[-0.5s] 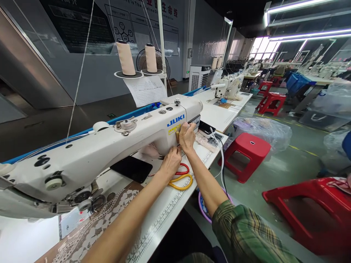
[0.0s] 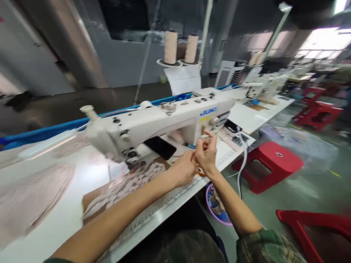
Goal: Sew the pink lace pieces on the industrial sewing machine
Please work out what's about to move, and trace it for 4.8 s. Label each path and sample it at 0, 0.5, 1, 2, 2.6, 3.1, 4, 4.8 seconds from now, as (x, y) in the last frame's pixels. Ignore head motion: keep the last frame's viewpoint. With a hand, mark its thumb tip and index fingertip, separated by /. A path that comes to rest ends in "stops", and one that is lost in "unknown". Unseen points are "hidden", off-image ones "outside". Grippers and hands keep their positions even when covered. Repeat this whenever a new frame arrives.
pink lace piece: (131, 186) (135, 194) (135, 190) (119, 201) (115, 201) (117, 200) (116, 202) (125, 205)
left hand: (199, 170)/(201, 159) (111, 207)/(115, 195) (115, 200)/(121, 186) (114, 196)/(101, 179) (111, 194)/(106, 181) (111, 196)/(107, 182) (99, 189)/(95, 179) (127, 191)/(130, 179)
right hand: (199, 141)/(204, 133) (151, 167)/(151, 164) (148, 168)/(153, 166) (135, 186)/(127, 183) (136, 183)/(125, 181) (137, 182)/(126, 182) (140, 192)/(127, 196) (139, 192)/(129, 193)

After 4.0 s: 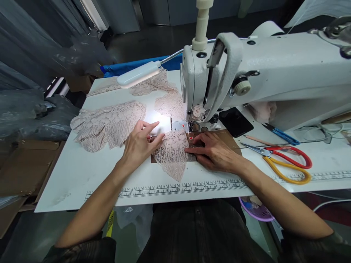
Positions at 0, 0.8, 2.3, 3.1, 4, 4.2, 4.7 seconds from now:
pink lace piece: (173, 152) (180, 158) (184, 153) (186, 152) (187, 145) (180, 137) (177, 128)
left hand: (163, 135)/(160, 125) (185, 148)/(187, 138) (188, 146)/(190, 132) (188, 147)/(189, 137) (188, 134)/(186, 126) (181, 129)/(181, 121) (188, 153)/(187, 151)
right hand: (197, 155)/(184, 153) (196, 155)/(186, 151) (197, 151)/(189, 145) (197, 147)/(190, 141) (196, 143)/(190, 137) (198, 143)/(191, 134) (206, 137)/(199, 134)

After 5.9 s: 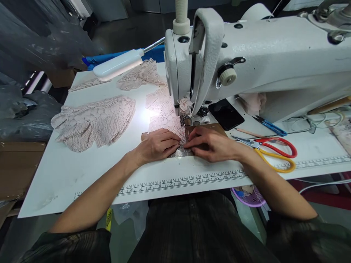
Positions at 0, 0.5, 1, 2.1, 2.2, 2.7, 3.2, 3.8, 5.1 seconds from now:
pink lace piece: (169, 126) (168, 125) (168, 123) (166, 120) (166, 119) (170, 124) (172, 138) (170, 140) (155, 138)
left hand: (179, 145)/(180, 147) (179, 147)/(179, 149) (178, 156)/(178, 152) (179, 147)/(181, 134) (179, 146)/(181, 133) (180, 144)/(181, 128) (181, 144)/(180, 126) (181, 141)/(179, 121) (170, 118)/(168, 121)
right hand: (193, 148)/(182, 149) (192, 139)/(181, 135) (192, 140)/(182, 137) (191, 139)/(181, 132) (191, 139)/(181, 133) (190, 135)/(182, 128) unknown

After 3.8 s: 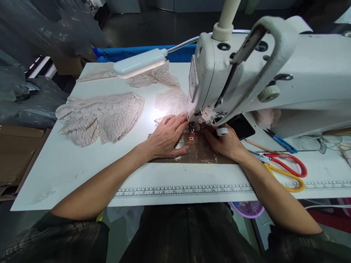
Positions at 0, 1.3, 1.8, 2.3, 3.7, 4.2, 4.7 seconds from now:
pink lace piece: (178, 144) (163, 141) (163, 142) (163, 143) (167, 144) stops
left hand: (189, 146)/(189, 126) (182, 122)/(178, 125) (185, 132)/(186, 126) (188, 128)/(182, 128) (188, 132)/(189, 126) (188, 130)/(187, 122) (188, 131)/(186, 126)

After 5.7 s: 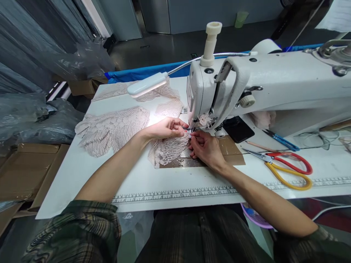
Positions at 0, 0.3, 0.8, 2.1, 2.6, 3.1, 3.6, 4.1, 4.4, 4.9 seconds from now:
blue thread snips: (283, 141) (283, 141) (283, 141) (288, 139) (205, 144) (200, 141) (199, 141) (222, 146) (280, 144) (287, 145)
left hand: (187, 137)/(186, 132) (186, 140)/(186, 133) (192, 140)/(190, 135) (193, 140)/(189, 131) (190, 141)/(187, 130) (189, 142)/(187, 130) (189, 141)/(188, 130) (189, 144)/(188, 131) (181, 140)/(184, 129) (166, 141)/(167, 130)
right hand: (190, 138)/(188, 138) (187, 137)/(185, 134) (205, 142)/(200, 141) (283, 141)/(280, 144) (203, 139)/(203, 151) (194, 140)/(199, 140) (192, 138)/(197, 138) (214, 141)/(213, 153) (270, 147)/(276, 140) (227, 144)/(223, 138)

